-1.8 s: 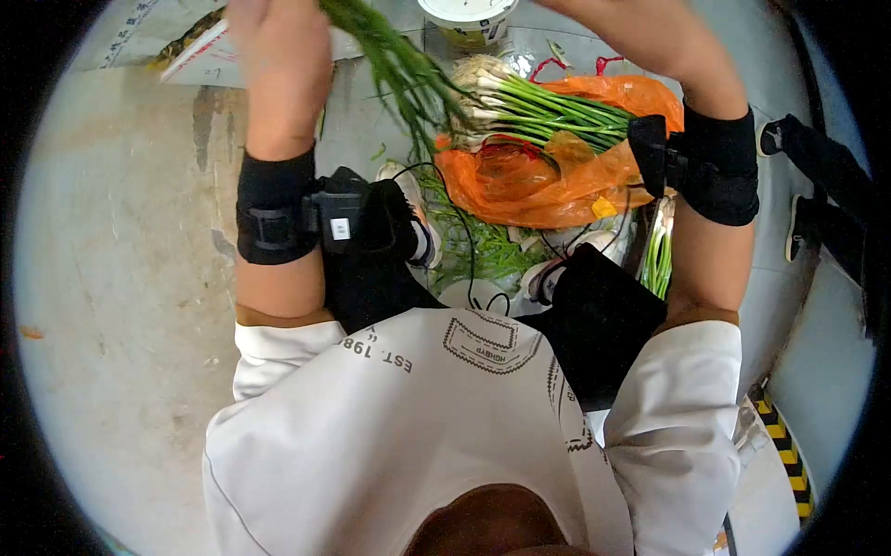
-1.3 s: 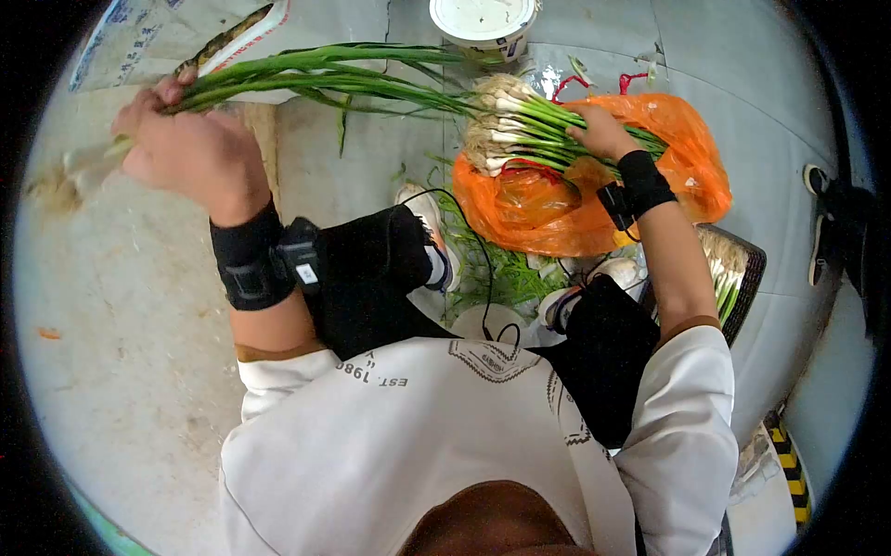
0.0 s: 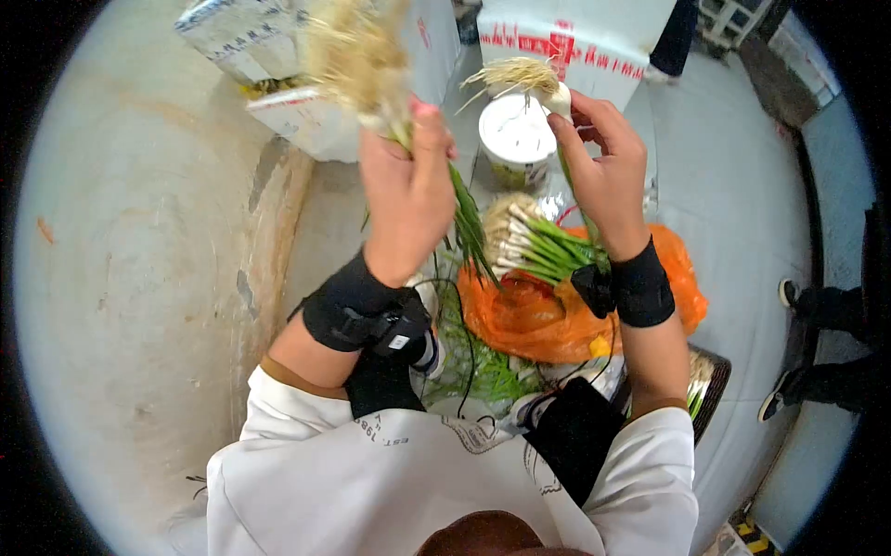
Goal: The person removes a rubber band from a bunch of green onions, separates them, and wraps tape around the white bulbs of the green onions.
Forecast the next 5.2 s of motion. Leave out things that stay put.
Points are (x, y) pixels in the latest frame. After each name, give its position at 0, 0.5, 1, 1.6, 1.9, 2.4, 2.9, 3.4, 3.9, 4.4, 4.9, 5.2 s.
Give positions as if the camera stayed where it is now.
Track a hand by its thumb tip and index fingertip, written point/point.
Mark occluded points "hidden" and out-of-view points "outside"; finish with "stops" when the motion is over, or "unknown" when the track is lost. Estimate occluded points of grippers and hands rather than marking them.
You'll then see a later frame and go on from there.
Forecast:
small bunch of green onions: (415, 146) (451, 163) (447, 151) (467, 156) (476, 164) (490, 166) (481, 170) (482, 169) (456, 177) (475, 185) (481, 145) (471, 136)
single green onion with roots: (571, 160) (501, 158) (485, 157) (507, 172) (517, 178) (547, 185) (538, 189) (537, 177) (500, 158) (515, 161) (507, 164) (487, 176)
left hand: (446, 112)/(442, 120) (510, 118)/(497, 94) (511, 122)/(491, 97) (527, 135)/(521, 119) (525, 139)/(543, 133) (533, 139)/(543, 141) (530, 124)/(548, 136) (523, 122)/(551, 139) (466, 98)/(472, 92) (497, 112)/(511, 118) (506, 116)/(491, 91) (501, 115)/(455, 69)
right hand: (555, 118)/(563, 90) (535, 88)/(544, 36) (566, 93)/(558, 40) (641, 74)/(636, 55) (655, 82)/(638, 58) (565, 120)/(552, 104) (579, 78)/(575, 69) (642, 87)/(648, 80) (634, 155)/(637, 154) (605, 130)/(621, 143) (501, 94)/(500, 75) (486, 87)/(489, 55)

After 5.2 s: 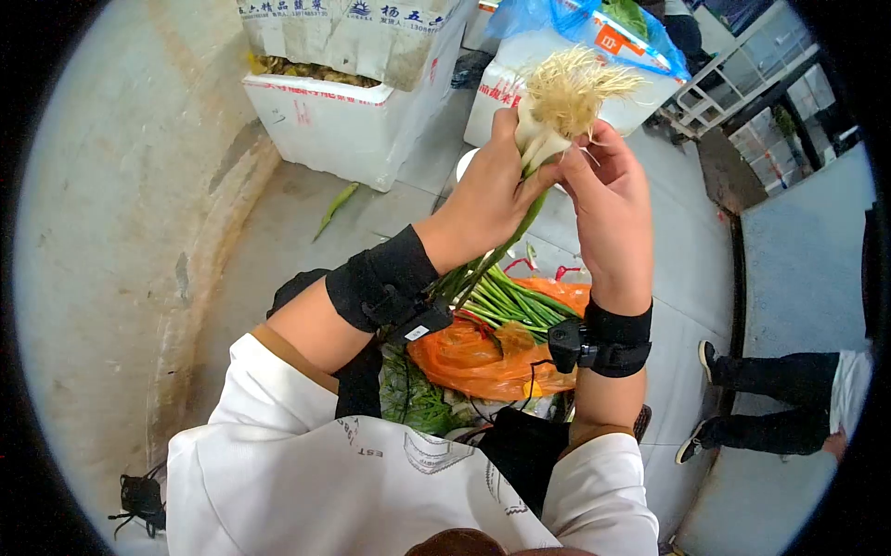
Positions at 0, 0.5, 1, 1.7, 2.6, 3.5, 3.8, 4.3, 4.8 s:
small bunch of green onions: (529, 174) (524, 190) (520, 240) (555, 223) (532, 258) (465, 231) (436, 241) (414, 248) (366, 275)
left hand: (558, 165)/(533, 117) (562, 178)/(539, 133) (577, 196)/(584, 168) (591, 228)/(585, 235) (590, 236)/(569, 251) (466, 243)/(468, 226) (444, 252)/(437, 245) (438, 251)/(435, 241) (431, 217)/(433, 205)
right hand: (561, 141)/(563, 116) (567, 157)/(573, 138) (553, 172)/(568, 139) (552, 178)/(543, 143) (558, 204)/(575, 137) (548, 443)/(568, 421) (566, 444)/(579, 420) (553, 455)/(567, 437) (559, 353)/(556, 334)

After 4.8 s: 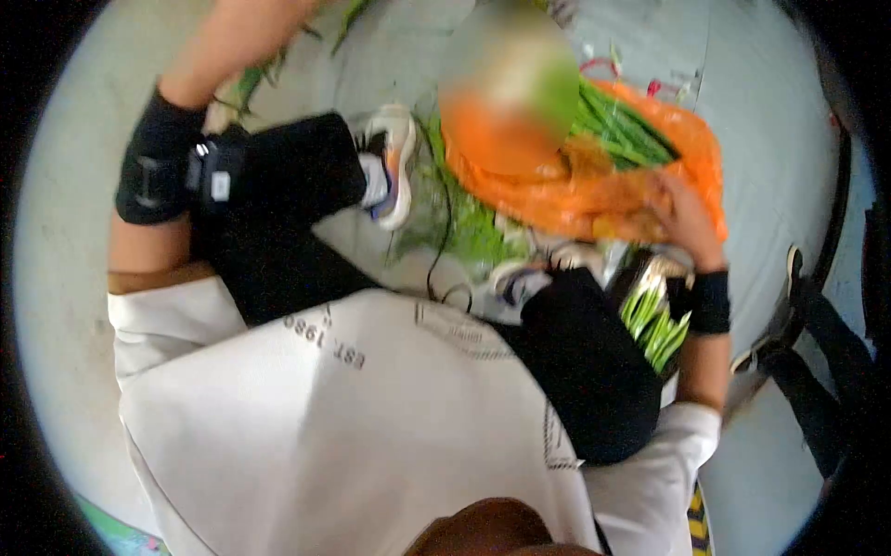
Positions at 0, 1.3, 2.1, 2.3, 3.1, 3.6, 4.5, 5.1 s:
small bunch of green onions: (265, 56) (310, 1) (326, 3) outside outside outside outside hidden
roll of tape: hidden hidden hidden hidden hidden (629, 73) (672, 34) hidden
orange plastic bag: (592, 174) (615, 147) (612, 165) (605, 169) (600, 152) (613, 145) (591, 153) (591, 153)
large bundle of green onions: (592, 114) (592, 114) (592, 114) (592, 114) (559, 83) (567, 79) (561, 95) (561, 95)
left hand: outside (334, 7)/outside (342, 9)/outside (349, 8)/outside outside outside outside unknown
right hand: (652, 181)/(651, 153) (598, 160)/(618, 141) (615, 214)/(609, 183) (601, 249)/(592, 223) (602, 111)/(604, 78) (599, 111)/(609, 82) (611, 62)/(631, 62) unknown

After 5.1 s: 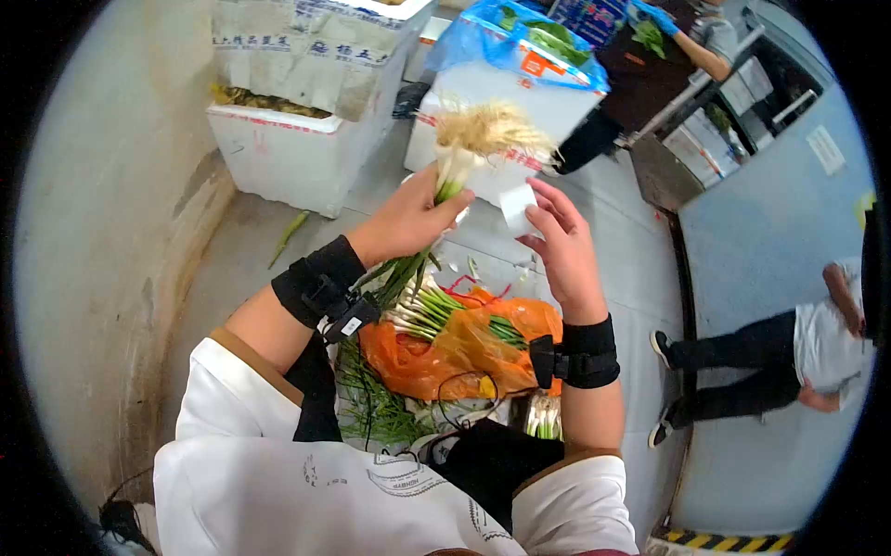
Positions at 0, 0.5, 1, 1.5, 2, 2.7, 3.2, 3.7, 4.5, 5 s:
small bunch of green onions: (440, 202) (472, 227) (483, 223) (481, 226) (471, 218) (472, 231) (465, 229) (464, 241) (465, 235) (462, 229)
roll of tape: (519, 210) (543, 229) (544, 219) (536, 225) (531, 224) (537, 230) (533, 238) (532, 250) (532, 234) (547, 229)
left hand: (473, 184)/(469, 179) (529, 233)/(499, 231) (524, 223)/(508, 221) (529, 218)/(521, 199) (516, 203)/(507, 198) (503, 223)/(505, 207) (510, 227)/(509, 221) (516, 219)/(515, 218) (506, 209)/(507, 211) (503, 205)/(503, 205)
right hand: (529, 197)/(527, 175) (564, 205)/(544, 193) (577, 214)/(554, 184) (555, 214)/(552, 187) (547, 212)/(542, 188) (552, 205)/(536, 198) (549, 210)/(524, 219) (567, 212)/(527, 206) (520, 239)/(530, 196) (530, 219)/(532, 206)

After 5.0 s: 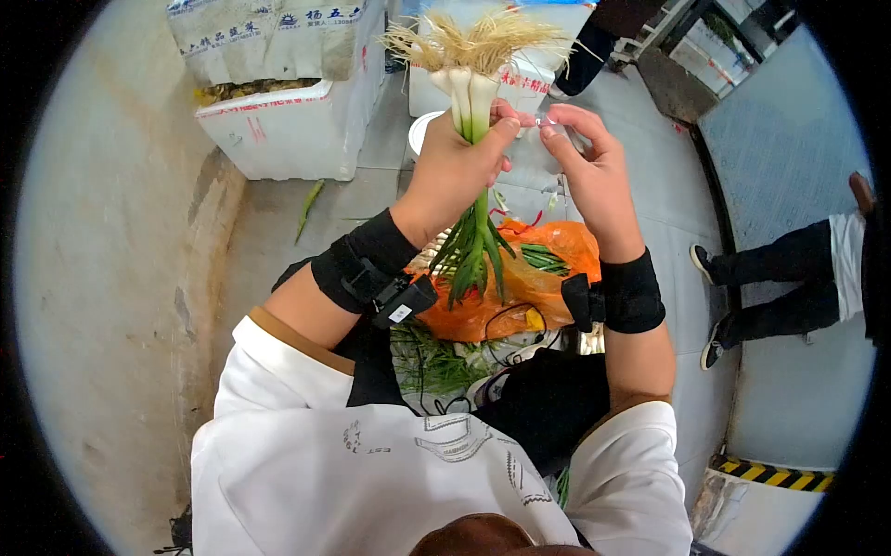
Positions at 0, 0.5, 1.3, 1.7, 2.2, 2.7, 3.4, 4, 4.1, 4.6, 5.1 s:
small bunch of green onions: (475, 150) (494, 148) (524, 156) (545, 167) (557, 173) (558, 171) (550, 154) (540, 155) (541, 154) (551, 158) (552, 177)
single slender green onion: hidden hidden hidden hidden hidden hidden hidden (515, 133) (512, 134) (506, 136) (360, 128)
roll of tape: (568, 139) (562, 136) (582, 139) (606, 140) (613, 153) (611, 152) (601, 141) (587, 145) (588, 145) (603, 147) (607, 158)
left hand: (514, 117)/(515, 119) (507, 105)/(514, 95) (530, 124)/(549, 130) (537, 122)/(569, 137) (557, 138)/(569, 98) (556, 138)/(555, 90) (543, 125)/(537, 125) (539, 122)/(529, 122) (537, 120)/(537, 120) (533, 116)/(549, 108) (440, 95)/(436, 80)
right hand: (548, 130)/(548, 118) (532, 131)/(535, 114) (540, 134)/(561, 119) (556, 144)/(577, 119) (566, 157)/(566, 128) (563, 148)/(564, 126) (551, 129)/(556, 116) (546, 126)/(555, 124) (549, 127)/(558, 126) (560, 133)/(569, 126) (566, 150)/(574, 138)

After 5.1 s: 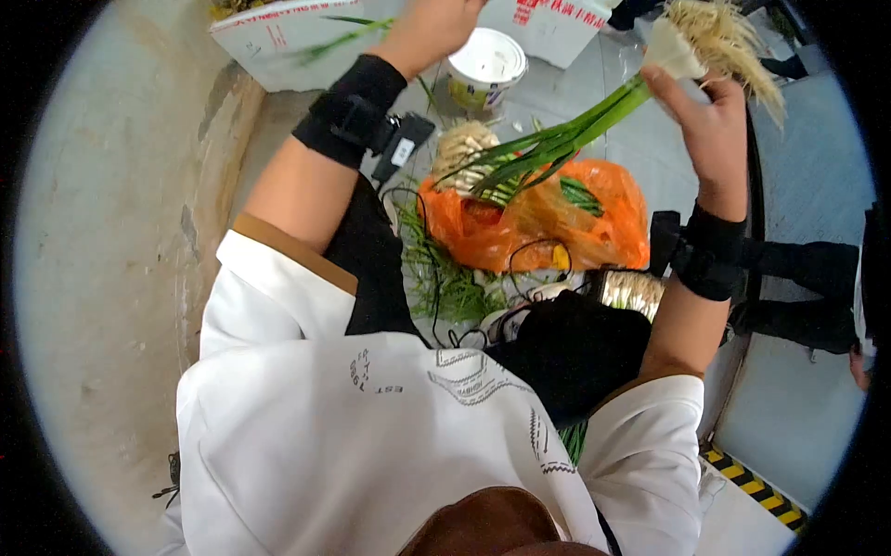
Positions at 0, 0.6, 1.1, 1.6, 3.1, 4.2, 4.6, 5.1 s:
small bunch of green onions: (624, 100) (637, 103) (634, 106) (634, 95) (622, 62) (626, 73) (621, 62) (614, 78)
roll of tape: (689, 95) (702, 101) (702, 109) (700, 101) (694, 67) (705, 75) (703, 61) (696, 69)
left hand: outside (548, 62)/(551, 46) (630, 78)/(630, 69) (632, 51)/(623, 33) (635, 59)/(640, 26) (633, 33)/(638, 21) (634, 49)/(642, 13) (638, 74)/(643, 32)
right hand: (646, 73)/(652, 65) (654, 78)/(658, 62) (645, 88)/(660, 48) (650, 63)/(671, 33) (652, 57)/(659, 35) (652, 65)/(664, 28) (659, 55)/(680, 22) (659, 51)/(675, 28)

